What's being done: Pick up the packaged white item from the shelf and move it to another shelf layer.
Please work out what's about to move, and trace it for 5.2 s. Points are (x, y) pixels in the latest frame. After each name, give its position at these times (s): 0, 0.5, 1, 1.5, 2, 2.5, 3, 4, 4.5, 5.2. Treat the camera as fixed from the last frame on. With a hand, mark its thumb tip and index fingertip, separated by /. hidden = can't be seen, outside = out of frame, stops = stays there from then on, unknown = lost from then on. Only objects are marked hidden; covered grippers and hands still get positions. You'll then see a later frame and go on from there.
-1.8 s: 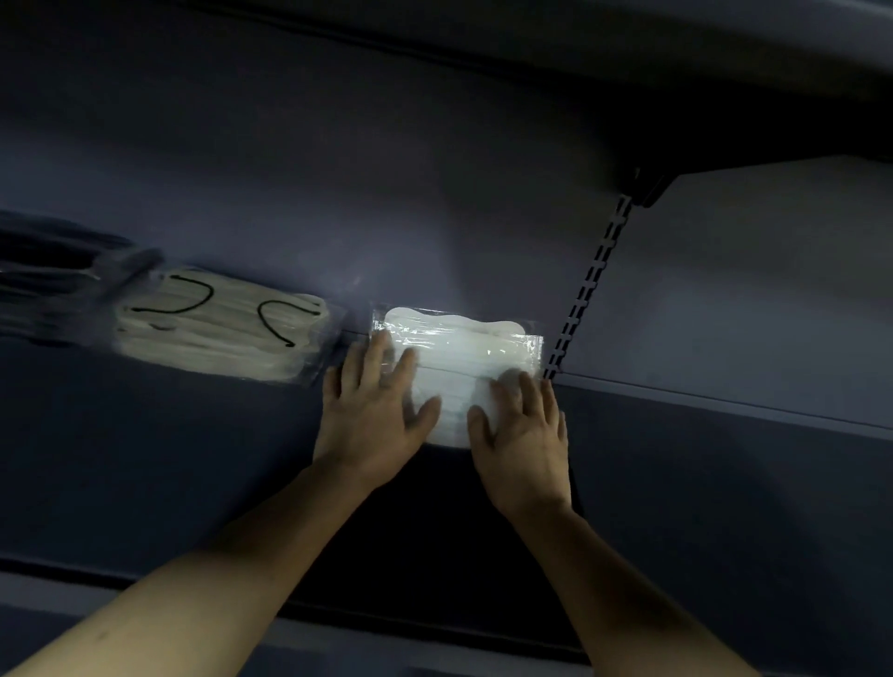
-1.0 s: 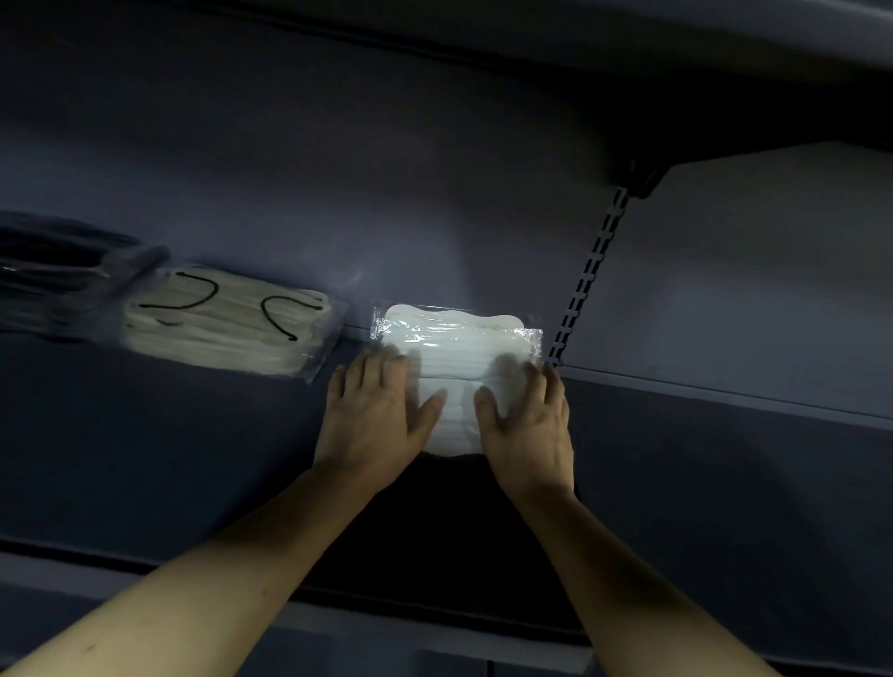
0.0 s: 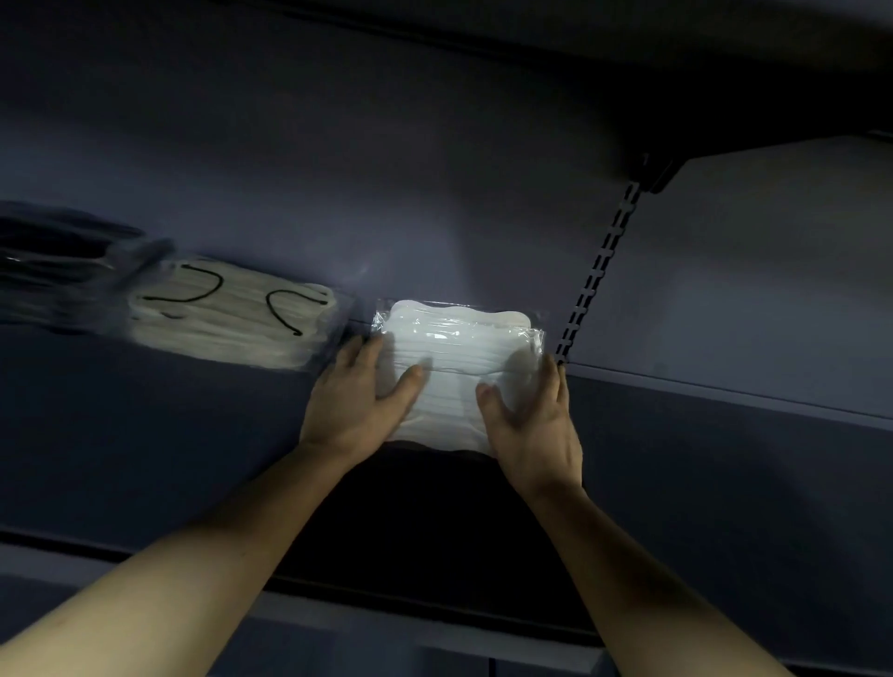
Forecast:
stack of packaged beige face masks with black loops: (234, 314) (234, 314) (234, 314) (234, 314) (234, 314) (242, 312) (257, 314) (257, 324) (249, 317) (253, 294)
left hand: (428, 369)/(386, 335) (423, 399)/(400, 355) (427, 445)/(423, 379) (377, 469)/(368, 390) (132, 353)/(89, 331) (142, 296)/(142, 318) (127, 300)/(131, 330) (203, 350)/(164, 242) (196, 338)/(172, 238) (216, 329)/(141, 227)
right hand: (482, 383)/(549, 347) (476, 404)/(503, 355) (458, 440)/(480, 383) (457, 475)/(485, 405) (254, 388)/(290, 351) (256, 284)/(351, 304) (276, 293)/(350, 322) (272, 343)/(306, 326) (279, 348)/(279, 330) (237, 316)/(340, 280)

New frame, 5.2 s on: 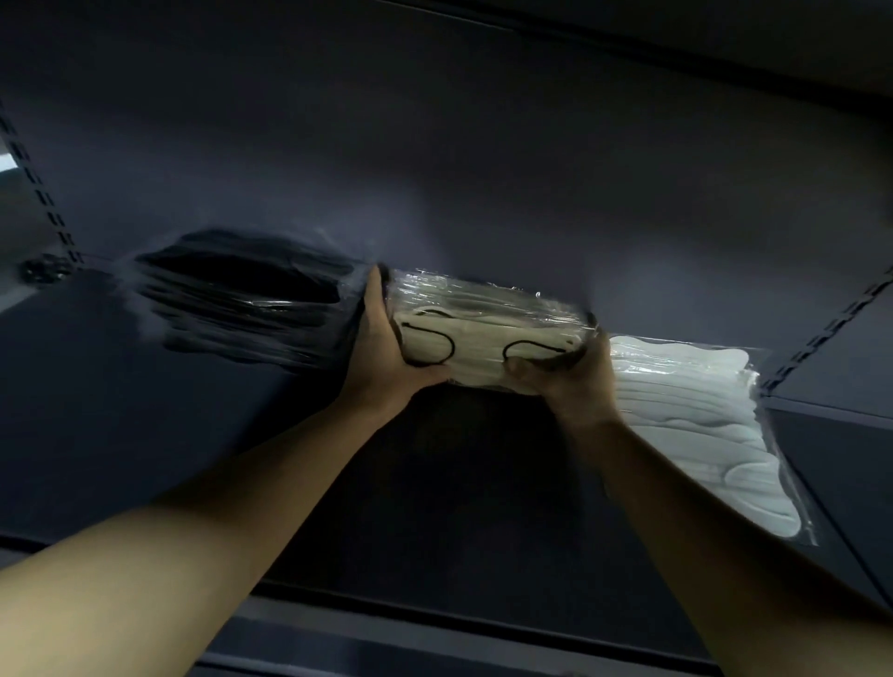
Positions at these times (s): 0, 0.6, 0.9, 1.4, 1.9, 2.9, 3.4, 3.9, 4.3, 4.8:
stack of packaged beige face masks with black loops: (486, 334) (488, 337) (487, 342) (487, 348) (486, 350) (486, 358) (486, 360) (485, 360) stops
left hand: (456, 371)/(376, 265) (462, 358)/(432, 285) (471, 363)/(450, 295) (467, 347)/(455, 293) (471, 340)/(461, 288) (452, 376)/(409, 302) (451, 368)/(393, 299) (458, 360)/(380, 300) (443, 354)/(379, 300) (389, 379)/(368, 337)
right hand: (495, 363)/(560, 316) (490, 363)/(535, 301) (480, 375)/(525, 302) (472, 366)/(509, 304) (479, 354)/(516, 298) (494, 387)/(576, 336) (492, 390)/(581, 338) (500, 370)/(594, 335) (503, 371)/(593, 337) (501, 439)/(520, 380)

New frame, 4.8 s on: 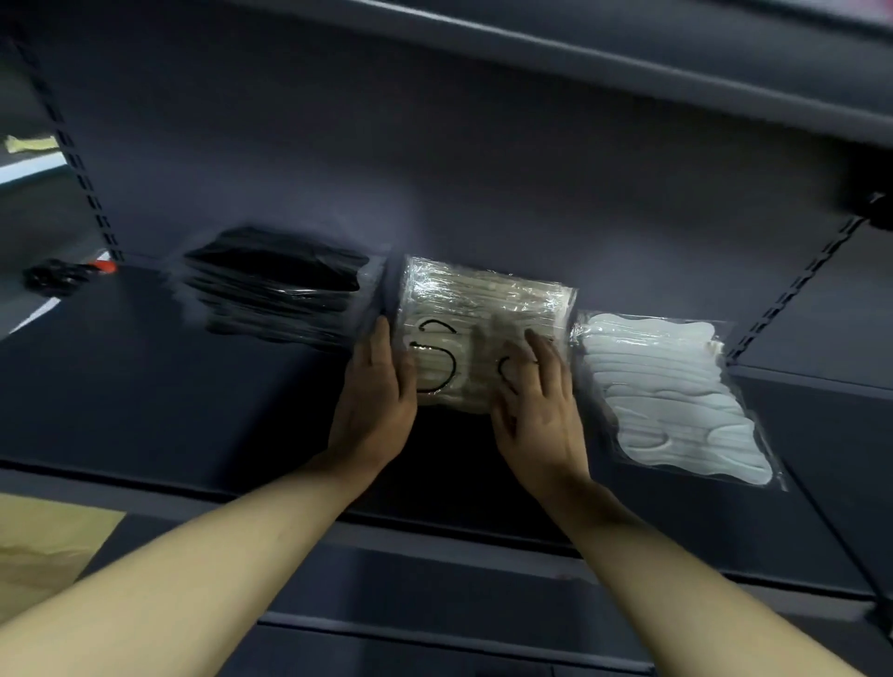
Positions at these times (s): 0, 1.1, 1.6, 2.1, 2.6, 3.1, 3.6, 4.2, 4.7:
stack of packaged black face masks: (276, 286) (276, 286) (279, 280) (286, 291) (271, 268) (268, 278) (269, 281) (261, 291) (265, 296)
left hand: (407, 349)/(387, 316) (225, 400)/(211, 326) (224, 218)/(199, 196) (217, 245)/(233, 251) (208, 257)/(229, 253) (194, 281)/(159, 217) (194, 246)/(163, 228) (220, 267)/(191, 215) (257, 355)/(244, 244)
right hand: (503, 399)/(518, 348) (275, 391)/(321, 336) (317, 266)/(333, 284) (310, 258)/(363, 278) (289, 268)/(325, 266) (273, 305)/(374, 271) (311, 270)/(370, 278) (279, 290)/(338, 258) (257, 306)/(293, 261)

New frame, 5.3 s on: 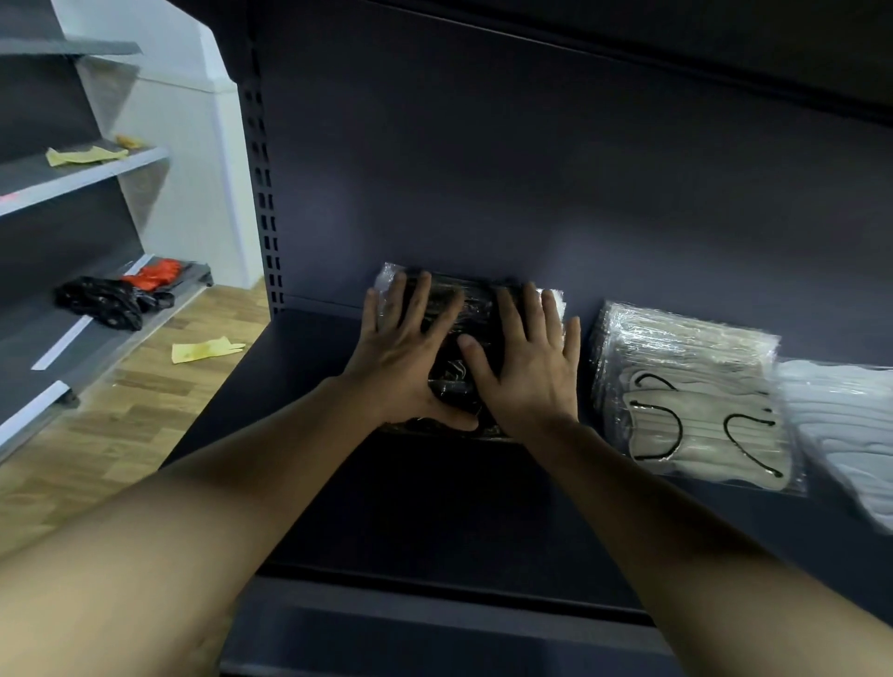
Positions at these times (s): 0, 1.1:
left hand: (476, 425)/(456, 286) (393, 320)/(367, 304)
right hand: (468, 336)/(508, 288) (557, 360)/(582, 355)

